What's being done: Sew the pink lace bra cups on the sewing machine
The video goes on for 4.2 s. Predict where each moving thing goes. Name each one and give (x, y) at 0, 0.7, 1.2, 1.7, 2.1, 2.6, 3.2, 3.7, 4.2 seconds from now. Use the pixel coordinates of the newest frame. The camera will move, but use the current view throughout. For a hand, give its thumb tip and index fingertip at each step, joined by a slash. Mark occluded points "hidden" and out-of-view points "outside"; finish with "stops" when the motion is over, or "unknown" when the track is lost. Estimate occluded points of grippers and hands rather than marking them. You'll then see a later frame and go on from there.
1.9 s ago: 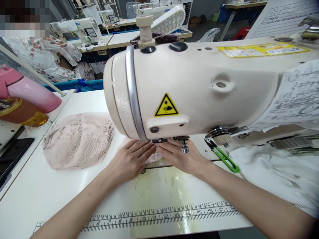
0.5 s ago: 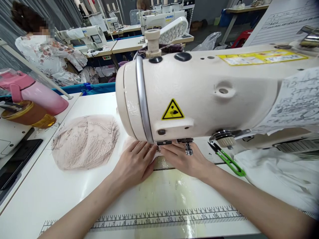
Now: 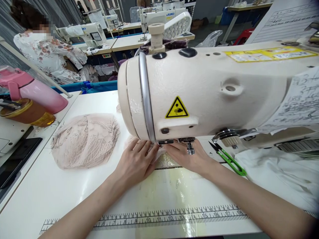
pink lace bra cup: (149, 146) (151, 149) (148, 148) (147, 150) (147, 149) (149, 154) (150, 159) (150, 160) (151, 157)
left hand: (157, 158)/(160, 144) (153, 155)/(157, 154) (155, 163)/(149, 167) (152, 164)/(144, 172) (153, 167)/(145, 175) (154, 173)/(160, 148) (152, 171)/(161, 149) (154, 171)/(160, 147) (155, 167)/(161, 145)

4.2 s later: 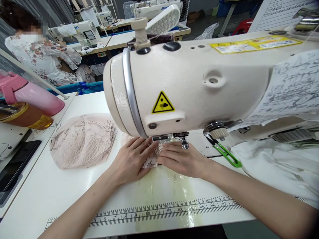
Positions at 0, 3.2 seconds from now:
pink lace bra cup: (149, 153) (131, 137)
left hand: (152, 163)/(158, 142) (150, 154)/(158, 144)
right hand: (165, 156)/(161, 160) (165, 148)/(158, 141)

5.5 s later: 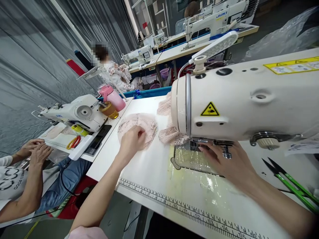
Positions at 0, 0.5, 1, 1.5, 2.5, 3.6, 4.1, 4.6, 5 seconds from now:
pink lace bra cup: (139, 128) (132, 132) (86, 133) (166, 204) (188, 173) (185, 173) (186, 172) (188, 171) (183, 160)
left hand: (143, 134)/(144, 135) (107, 128)/(109, 130) (77, 123)/(72, 122) (177, 155)/(175, 154) (192, 163)/(200, 150) (192, 161)/(198, 148) (192, 161)/(197, 147) (192, 161)/(198, 152) (179, 193)/(185, 191)

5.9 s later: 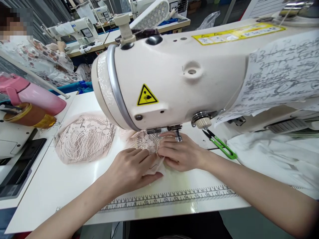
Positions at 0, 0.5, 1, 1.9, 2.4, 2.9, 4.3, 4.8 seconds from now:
pink lace bra cup: (148, 147) (143, 146) (145, 145) (150, 148) (150, 148) (145, 144) (146, 144) (143, 141)
left hand: (156, 165)/(155, 160) (151, 156)/(152, 160) (148, 157)/(153, 158) (153, 159)/(156, 147) (154, 157)/(157, 145) (152, 157)/(155, 149) (147, 150)/(152, 136) (150, 149)/(154, 137)

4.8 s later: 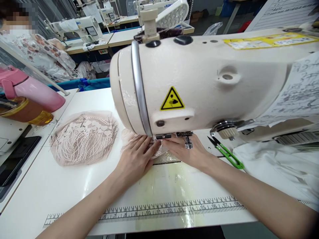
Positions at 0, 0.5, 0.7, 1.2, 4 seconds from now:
pink lace bra cup: (147, 145) (147, 143) (144, 142) (144, 142) (133, 136)
left hand: (154, 154)/(159, 141) (153, 153)/(161, 148) (151, 152)/(155, 151) stops

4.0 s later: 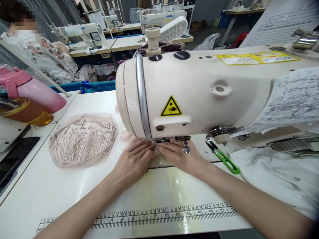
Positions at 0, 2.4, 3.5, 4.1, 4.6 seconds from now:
pink lace bra cup: (133, 139) (129, 135) stops
left hand: (151, 156)/(156, 154) (152, 154)/(159, 144) stops
right hand: (168, 150)/(159, 148) (171, 150)/(160, 147) (163, 154)/(157, 149) (161, 154)/(158, 146) (166, 153)/(157, 147)

